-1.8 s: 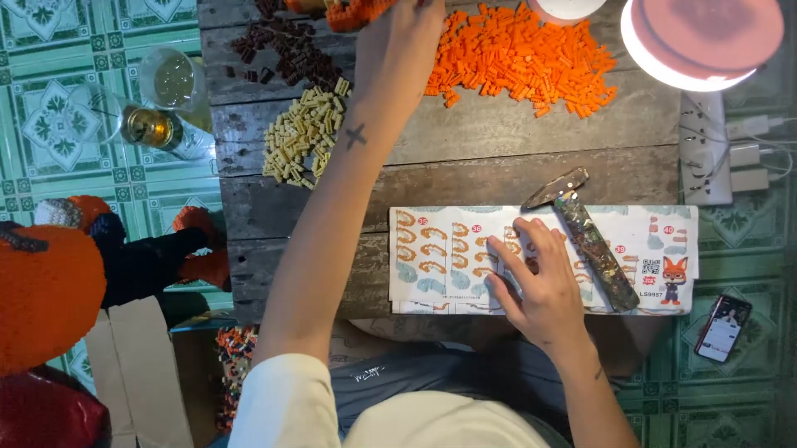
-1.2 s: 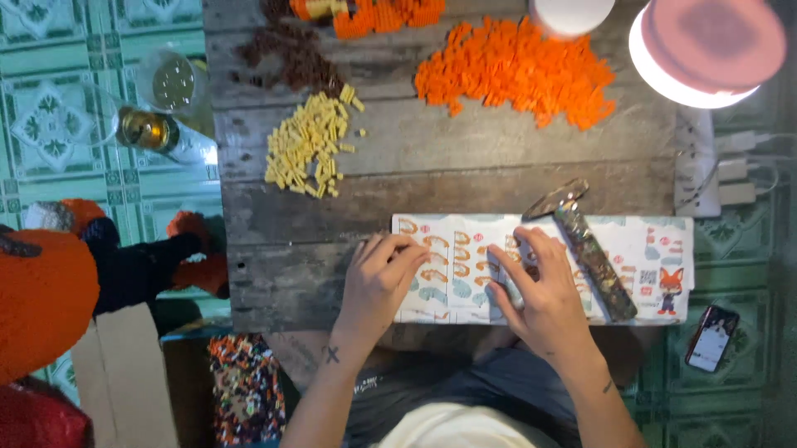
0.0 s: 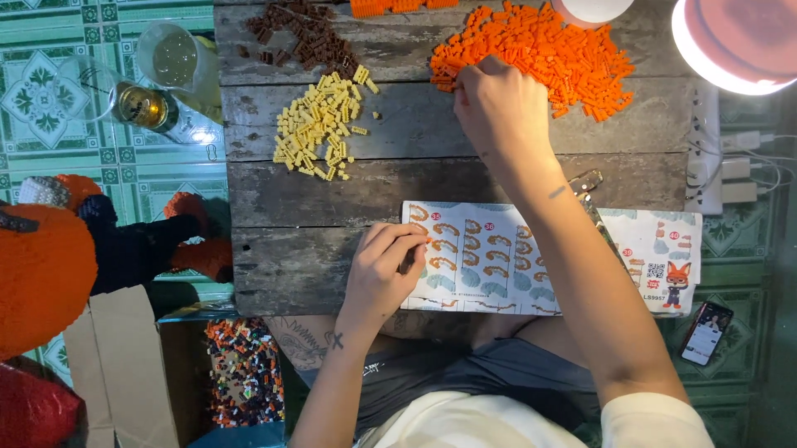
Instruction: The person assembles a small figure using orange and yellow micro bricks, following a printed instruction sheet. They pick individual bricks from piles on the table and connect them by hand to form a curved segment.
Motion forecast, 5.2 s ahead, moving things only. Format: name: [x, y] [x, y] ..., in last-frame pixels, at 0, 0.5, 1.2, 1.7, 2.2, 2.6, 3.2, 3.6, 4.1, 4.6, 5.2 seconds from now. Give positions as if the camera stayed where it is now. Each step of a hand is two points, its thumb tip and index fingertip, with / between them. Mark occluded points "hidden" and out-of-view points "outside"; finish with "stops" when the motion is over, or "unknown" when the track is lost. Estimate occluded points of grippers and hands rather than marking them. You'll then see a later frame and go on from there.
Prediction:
small orange brick assembly: [433, 247] [430, 249] [444, 262] [444, 263] [443, 262] [441, 258] [445, 260] [453, 258] stops
long orange micro brick: hidden [471, 92] [471, 92] [471, 92] [471, 92] [471, 92] [471, 92] [471, 92] [487, 143] [506, 200] [507, 175]
left hand: [421, 250]/[424, 239] [423, 253]/[431, 250] [434, 267]/[439, 263] [433, 267]/[440, 263] [434, 266]/[439, 263] [432, 267]/[439, 263] [437, 267]/[441, 263] [444, 262]/[447, 259] [447, 93]/[448, 97] [467, 103]/[469, 106] [492, 174]/[499, 171]
right hand: [468, 88]/[474, 84] [484, 268]/[477, 262] [458, 271]/[456, 264] [450, 268]/[447, 262] [449, 266]/[446, 259] [448, 266]/[445, 262] [452, 271]/[448, 269] [485, 123]/[484, 115] [486, 195]/[481, 188] [505, 208]/[503, 196] [496, 188]/[506, 181]

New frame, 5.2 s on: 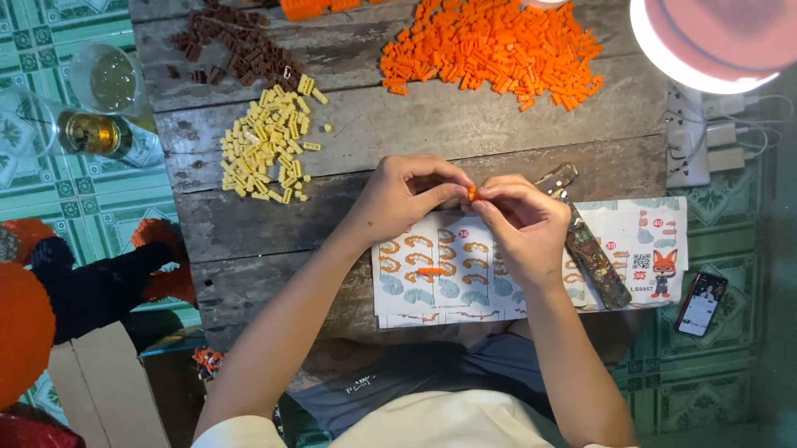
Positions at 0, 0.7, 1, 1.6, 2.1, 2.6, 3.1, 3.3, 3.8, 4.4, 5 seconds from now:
long orange micro brick: [473, 193] [469, 194] [469, 194] [470, 195] [467, 196] [463, 200] [467, 208] [466, 212] [433, 227] [448, 261] [450, 273]
left hand: [460, 189]/[468, 185] [461, 192]/[469, 186] [459, 192]/[467, 186] [460, 194]/[468, 188] [458, 196]/[467, 191] [409, 182]/[409, 167] [310, 211]/[313, 206] [336, 217]/[338, 214] [429, 291]/[436, 283] [409, 290]/[411, 278] [430, 293]/[418, 284]
right hand: [467, 203]/[477, 194] [466, 204]/[475, 195] [465, 202]/[474, 195] [466, 201]/[475, 193] [468, 199]/[476, 193] [460, 200]/[463, 190] [455, 203]/[457, 193] [455, 203]/[453, 198] [441, 224]/[438, 227] [454, 276]/[452, 264] [455, 289]/[453, 278]

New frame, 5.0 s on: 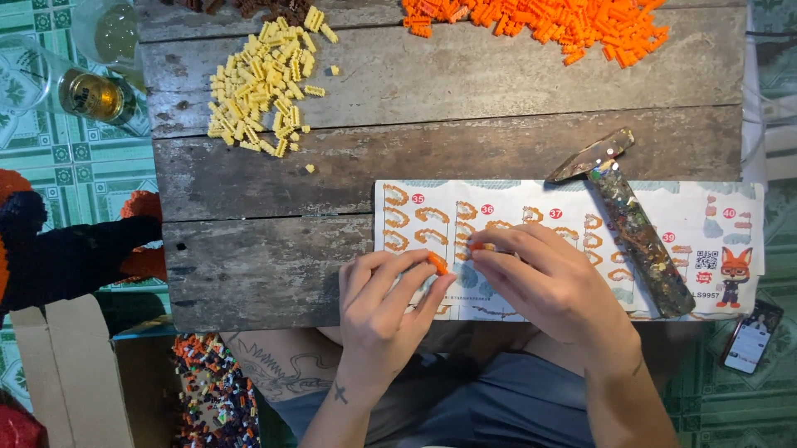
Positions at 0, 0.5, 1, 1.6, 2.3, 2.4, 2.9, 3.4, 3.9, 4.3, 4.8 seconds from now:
small orange brick assembly: [437, 264] [441, 262] [443, 262] [443, 258] [445, 253] [444, 257] [437, 259] [425, 243] [464, 61] [411, 30] [396, 19]
long orange micro brick: [477, 246] [456, 259] hidden hidden hidden hidden hidden hidden hidden hidden hidden
left hand: [447, 281]/[433, 267] [438, 279]/[435, 258] [435, 279]/[436, 257] [434, 281]/[437, 259] [435, 281]/[438, 251] [437, 278]/[436, 253] [443, 273]/[432, 240] [425, 258]/[427, 232] [468, 70]/[473, 54] [409, 35]/[405, 5] [389, 19]/[400, 1]
right hand: [479, 274]/[478, 259] [465, 286]/[461, 271] [460, 285]/[452, 270] [456, 291]/[452, 275] [474, 278]/[454, 257] [497, 234]/[475, 211] [499, 6]/outside outside outside [463, 2]/outside outside

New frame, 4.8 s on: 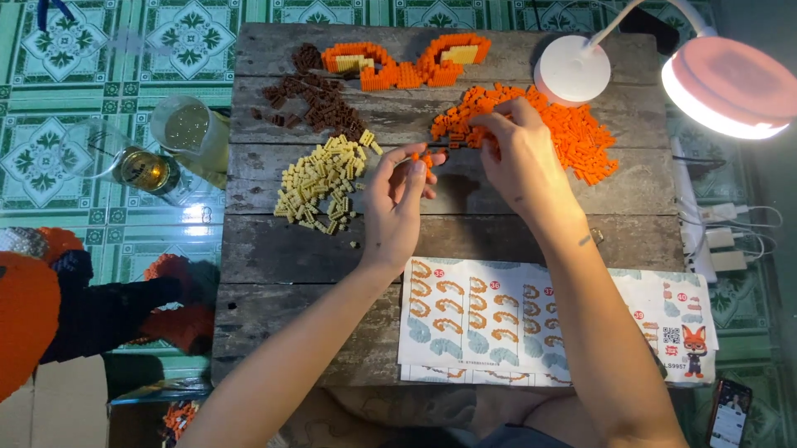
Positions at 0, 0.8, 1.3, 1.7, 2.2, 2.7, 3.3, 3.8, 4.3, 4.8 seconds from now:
small orange brick assembly: [422, 161] [459, 179] [448, 319] [454, 321] [454, 321] [447, 316] [423, 312] [417, 308] [426, 310] [439, 320]
left hand: [420, 162]/[426, 150] [454, 192]/[455, 170] [446, 333]/[444, 312] [450, 339]/[448, 314] [452, 338]/[452, 313] [444, 333]/[439, 296] [425, 323]/[419, 302] [420, 319]/[417, 301] [431, 321]/[424, 303] [442, 339]/[438, 321]
right hand: [488, 141]/[474, 127] [509, 187]/[503, 179] [500, 324]/[502, 306] [471, 333]/[468, 314] [467, 329]/[465, 313] [468, 323]/[463, 308] [477, 320]/[464, 304] [488, 246]/[482, 234] [422, 148]/[426, 140] [481, 280]/[477, 272]

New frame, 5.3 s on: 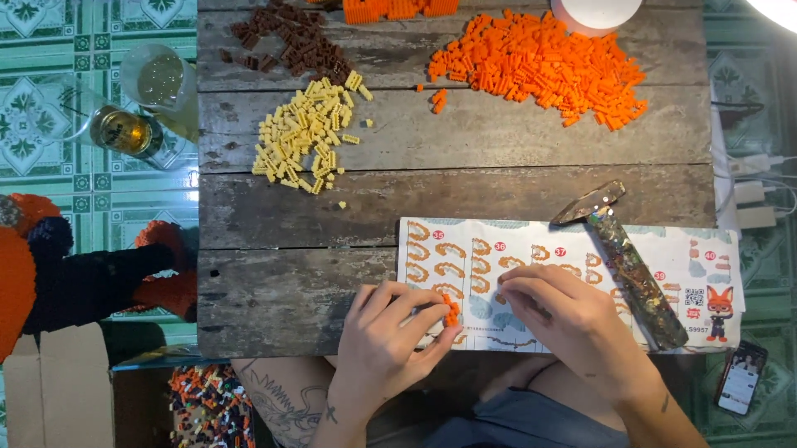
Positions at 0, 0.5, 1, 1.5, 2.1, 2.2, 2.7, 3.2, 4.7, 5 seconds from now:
small orange micro brick: [437, 97] [437, 97] [437, 97] [437, 97] [437, 97] [437, 97] [437, 97] [464, 176] [454, 289] [452, 287]
left hand: [451, 327]/[446, 316] [452, 325]/[447, 312] [457, 324]/[447, 304] [449, 323]/[446, 299] [452, 328]/[447, 299] [449, 329]/[444, 302] [451, 321]/[448, 290] [450, 321]/[450, 290] [448, 326]/[446, 302] [447, 326]/[447, 297]
right hand: [511, 304]/[508, 288] [511, 303]/[508, 290] [476, 310]/[477, 300] [464, 310]/[464, 301] [469, 381]/[457, 304] [476, 383]/[456, 309] [457, 132]/[443, 122] [466, 185]/[462, 179] [472, 298]/[461, 290] [472, 303]/[461, 290]

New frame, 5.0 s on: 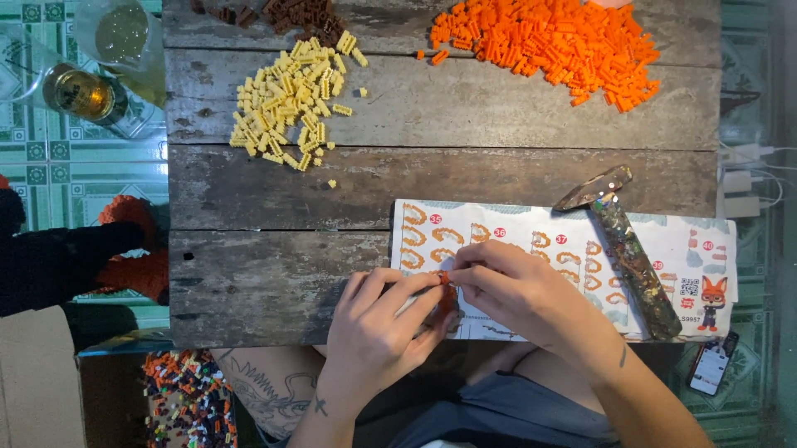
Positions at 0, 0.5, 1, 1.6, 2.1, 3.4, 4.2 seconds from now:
right hand: [466, 294]/[455, 281] [465, 299]/[454, 282] [540, 85]/[538, 66] [536, 56]/[532, 45] [543, 57]/[537, 47] [474, 290]/[473, 280] [470, 289]/[469, 282]

